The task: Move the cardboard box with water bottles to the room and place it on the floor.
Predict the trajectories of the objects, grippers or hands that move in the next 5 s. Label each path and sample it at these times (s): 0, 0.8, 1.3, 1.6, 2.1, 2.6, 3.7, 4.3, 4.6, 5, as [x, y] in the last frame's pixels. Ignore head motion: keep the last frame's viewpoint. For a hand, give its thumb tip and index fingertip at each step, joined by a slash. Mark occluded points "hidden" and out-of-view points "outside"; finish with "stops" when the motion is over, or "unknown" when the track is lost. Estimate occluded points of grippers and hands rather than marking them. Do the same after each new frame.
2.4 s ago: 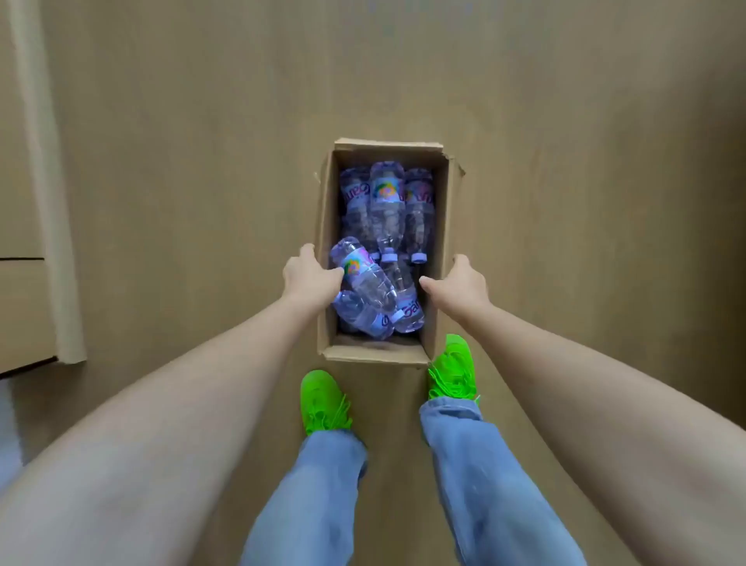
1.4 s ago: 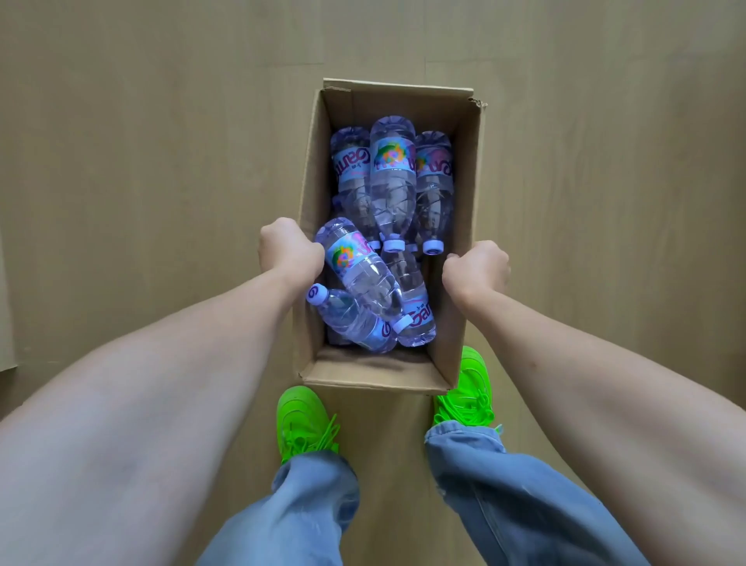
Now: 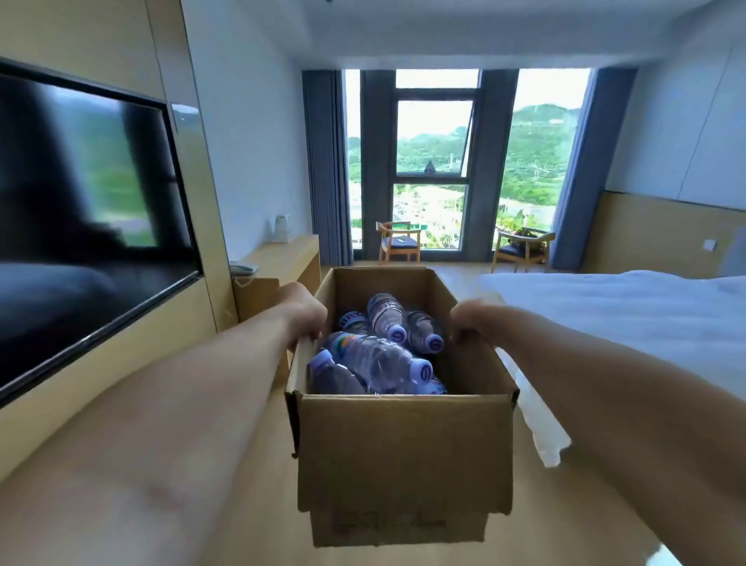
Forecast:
open cardboard box: [400, 403] [381, 287] [382, 258] [377, 249] [371, 233] [368, 226] [352, 264] [344, 299] [340, 306] [341, 309]
left hand: [323, 340]/[314, 330] [345, 252]/[339, 244] [354, 231]/[351, 228] [353, 228]/[350, 224] [350, 215]/[350, 212] [349, 211]/[349, 209] [337, 256]/[337, 255] [336, 297]/[333, 299] [338, 304]/[337, 307] [343, 306]/[342, 308]
right hand: [456, 346]/[464, 338] [413, 260]/[417, 254] [403, 237]/[407, 233] [396, 231]/[398, 227] [385, 217]/[387, 214] [380, 213]/[382, 209] [363, 255]/[364, 254] [349, 288]/[349, 287] [345, 296]/[345, 295] [346, 298]/[347, 298]

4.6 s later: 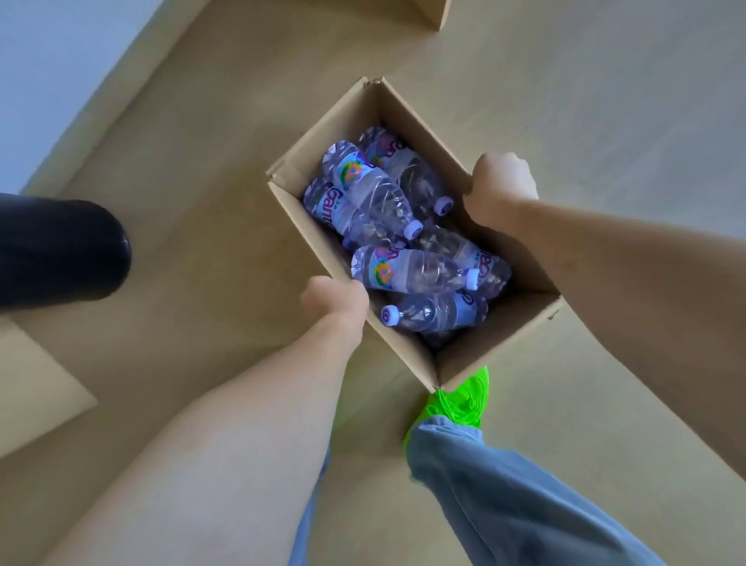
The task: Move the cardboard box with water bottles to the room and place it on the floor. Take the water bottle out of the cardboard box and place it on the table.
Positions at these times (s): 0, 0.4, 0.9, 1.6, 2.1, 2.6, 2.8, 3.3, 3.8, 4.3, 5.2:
open cardboard box: [408, 236] [411, 237] [422, 243] stops
water bottle with purple cap: [369, 189] [369, 189] [369, 189] [369, 189] [380, 200] [426, 217] [518, 140] hidden hidden hidden hidden
water bottle with purple cap: [411, 270] [411, 270] [411, 270] [411, 270] [418, 270] [450, 269] [505, 226] hidden hidden hidden hidden
left hand: [350, 291]/[345, 291] [376, 304]/[368, 302] [424, 266]/[410, 222] [389, 251]/[410, 206] [372, 214]/[405, 195] [424, 248]/[450, 202] [513, 206]/[552, 106] unknown
right hand: [477, 196]/[481, 192] [480, 202]/[489, 205] [480, 294]/[495, 281] [433, 265]/[453, 294] [424, 245]/[455, 281] [440, 275]/[491, 260] [502, 255]/[585, 210] unknown

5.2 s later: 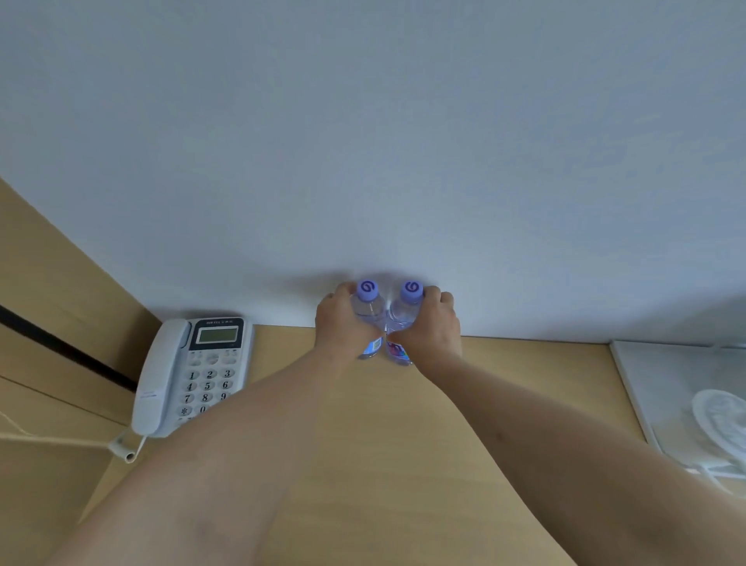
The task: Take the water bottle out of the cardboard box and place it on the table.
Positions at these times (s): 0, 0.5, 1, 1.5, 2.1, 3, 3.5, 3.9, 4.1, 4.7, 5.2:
left hand: [384, 325]/[359, 292] [376, 329]/[344, 292] [385, 377]/[368, 319] outside/[679, 481] outside outside outside outside outside outside outside
right hand: [397, 340]/[417, 308] [393, 345]/[424, 305] [427, 410]/[480, 340] outside outside outside outside outside outside outside outside

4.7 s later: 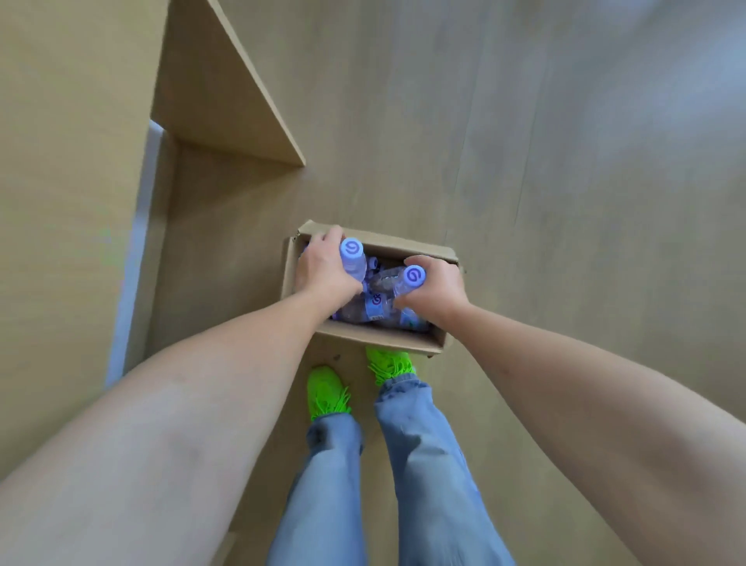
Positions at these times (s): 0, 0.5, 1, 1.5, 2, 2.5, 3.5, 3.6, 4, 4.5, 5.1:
water bottle with purple cap: [349, 271] outside hidden hidden hidden outside outside stops
water bottle with purple cap: [410, 298] outside hidden hidden hidden hidden hidden hidden hidden hidden hidden
left hand: [355, 288]/[347, 250] outside unknown
right hand: [398, 302]/[402, 275] [356, 17]/outside unknown

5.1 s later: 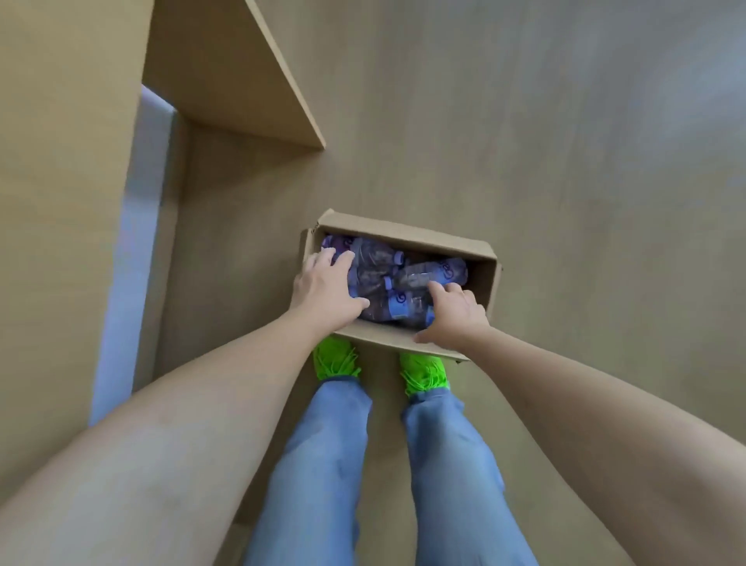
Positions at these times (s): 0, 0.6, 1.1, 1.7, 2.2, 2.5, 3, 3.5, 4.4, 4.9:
water bottle with purple cap: [364, 252] [362, 254] [358, 260] [362, 244] outside hidden hidden hidden outside outside
water bottle with purple cap: [429, 274] [429, 276] [429, 282] [426, 272] [458, 10] hidden hidden hidden hidden outside
left hand: [366, 298]/[347, 250] [368, 278]/[377, 242] [352, 274]/[367, 248] [362, 260]/[365, 222] unknown
right hand: [411, 338]/[430, 286] [408, 292]/[407, 268] [415, 293]/[410, 271] [420, 286]/[428, 260] [384, 138]/outside unknown

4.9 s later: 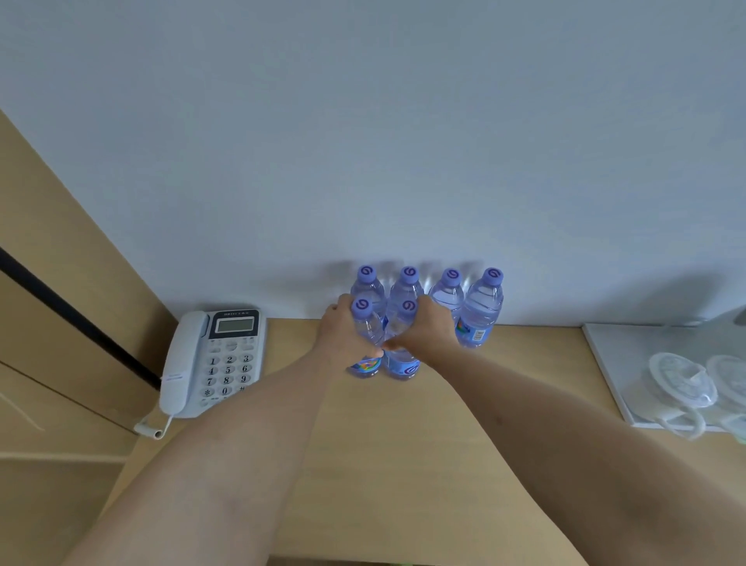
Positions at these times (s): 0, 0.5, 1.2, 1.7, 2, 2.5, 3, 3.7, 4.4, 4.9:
left hand: [383, 354]/[358, 312] [378, 333]/[367, 281] [641, 558]/[665, 439] outside outside outside outside outside outside outside
right hand: [379, 347]/[411, 318] [404, 354]/[430, 310] outside/[745, 512] outside outside outside outside outside outside outside

